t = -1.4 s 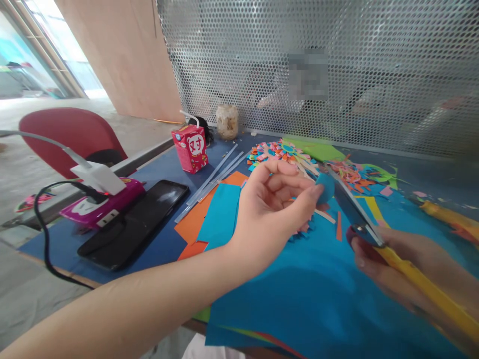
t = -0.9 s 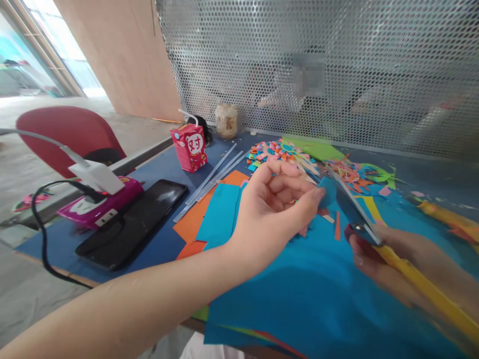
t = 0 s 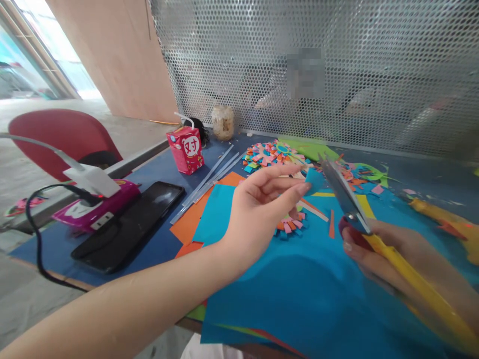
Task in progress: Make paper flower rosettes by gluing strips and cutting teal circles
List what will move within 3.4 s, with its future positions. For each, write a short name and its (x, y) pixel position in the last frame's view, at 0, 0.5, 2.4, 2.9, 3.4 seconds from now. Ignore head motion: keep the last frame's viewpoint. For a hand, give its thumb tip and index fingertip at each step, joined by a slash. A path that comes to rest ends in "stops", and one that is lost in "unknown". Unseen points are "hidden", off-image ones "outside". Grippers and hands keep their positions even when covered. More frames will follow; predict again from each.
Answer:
yellow and red handled scissors: (364, 231) (358, 236) hidden (413, 223) (368, 244)
small teal paper circle: (313, 181) (306, 184) (333, 223) (329, 235) (312, 190)
left hand: (311, 186)/(305, 171) (312, 187)/(303, 177) (342, 233)/(328, 228) (340, 245)/(328, 247) (325, 194)/(321, 204)
right hand: (335, 253)/(348, 250) (333, 244)/(336, 246) unknown

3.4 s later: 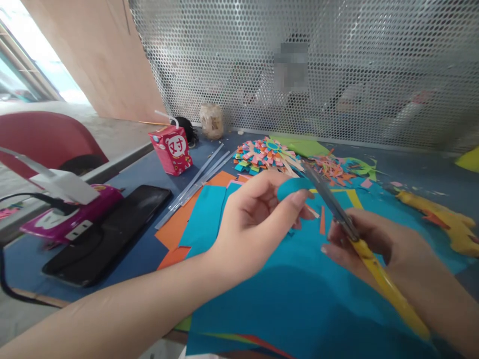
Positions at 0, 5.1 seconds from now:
small teal paper circle: (294, 188) (284, 190)
right hand: (319, 242)/(333, 240) (320, 260)/(343, 269)

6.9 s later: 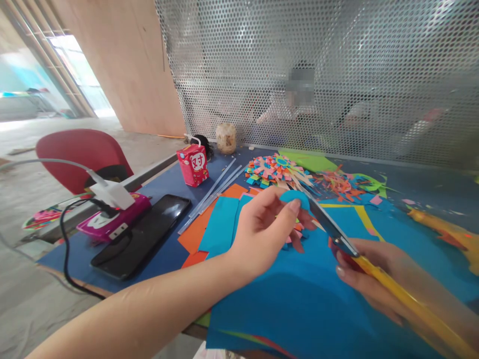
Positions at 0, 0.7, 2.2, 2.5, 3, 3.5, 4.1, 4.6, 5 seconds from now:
small teal paper circle: (295, 199) (299, 200) (299, 197) (301, 199) (301, 196) (304, 200) (304, 200) (302, 201) (304, 204)
left hand: (304, 201)/(301, 205) (304, 203)/(302, 210) (300, 197)/(295, 209) (301, 200)/(296, 211) (298, 197)/(298, 207) (301, 200)/(300, 213) (298, 200)/(298, 212) (298, 199)/(299, 210) (300, 201)/(298, 215)

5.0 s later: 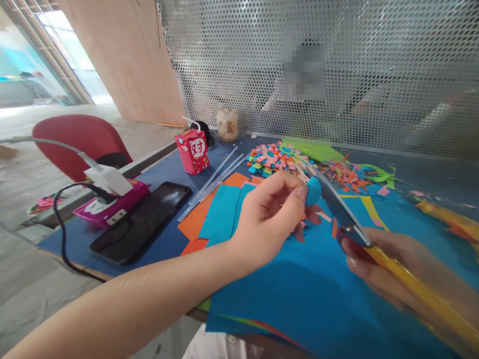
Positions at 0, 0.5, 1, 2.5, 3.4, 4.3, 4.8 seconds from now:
yellow and red handled scissors: (368, 246) (367, 246) (369, 246) (396, 206) (374, 196) (367, 199) (365, 203)
left hand: (308, 187)/(305, 203) (311, 190)/(309, 205) (309, 190)/(307, 207) (311, 191)/(306, 199) (274, 228)/(289, 214) (277, 243)/(293, 221) (284, 256)/(303, 230)
right hand: (337, 257)/(355, 265) (333, 257)/(354, 265) (335, 266)/(358, 269) (341, 218)/(359, 217) (343, 207)/(355, 200) (341, 211)/(357, 205) (339, 214)/(356, 208)

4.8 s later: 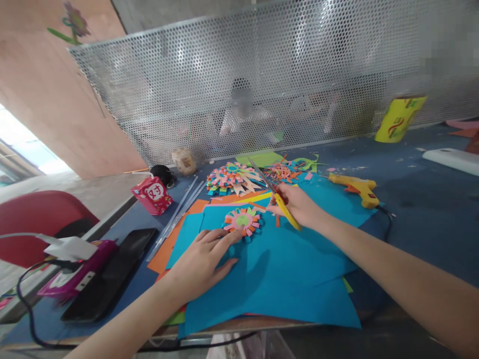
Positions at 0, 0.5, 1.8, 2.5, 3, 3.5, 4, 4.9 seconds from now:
yellow and red handled scissors: (277, 196) (277, 197) (275, 198) (293, 174) (333, 152) (308, 166) (297, 174) (285, 181)
left hand: (233, 257)/(243, 231) (247, 288)/(261, 242) (230, 257)/(229, 223) (230, 214)/(223, 197) (295, 162)/(293, 154) (279, 177)/(279, 170) (274, 295)/(277, 235) (273, 232)/(278, 192)
right hand: (264, 210)/(275, 201) (265, 210)/(274, 201) (264, 214)/(274, 203) (273, 189)/(284, 183) (308, 158)/(319, 161) (290, 172)/(300, 172) (278, 185)/(289, 183) (270, 196)/(281, 191)

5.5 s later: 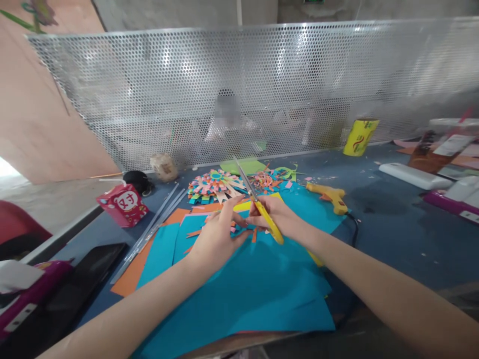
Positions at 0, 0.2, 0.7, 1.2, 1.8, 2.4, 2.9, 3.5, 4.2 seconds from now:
yellow and red handled scissors: (257, 202) (258, 202) (256, 205) (254, 212) (256, 216) (254, 216) (253, 218) (262, 205) (266, 197)
small teal paper circle: hidden hidden hidden hidden (242, 231) (240, 233) (237, 229) (239, 229) (215, 216)
left hand: (249, 230)/(245, 199) (245, 231)/(244, 203) (239, 233)/(234, 218) (234, 245)/(238, 230) (234, 238)/(239, 232) (237, 239)/(238, 239) (236, 228)/(234, 240) (239, 236)/(236, 237) (213, 212)/(214, 215)
right hand: (243, 223)/(253, 213) (239, 223)/(250, 216) (238, 231)/(247, 220) (238, 241)/(246, 229) (238, 243)/(244, 229) (237, 246)/(243, 229) (237, 242)/(246, 227) (243, 233)/(247, 225) (247, 221)/(250, 212)

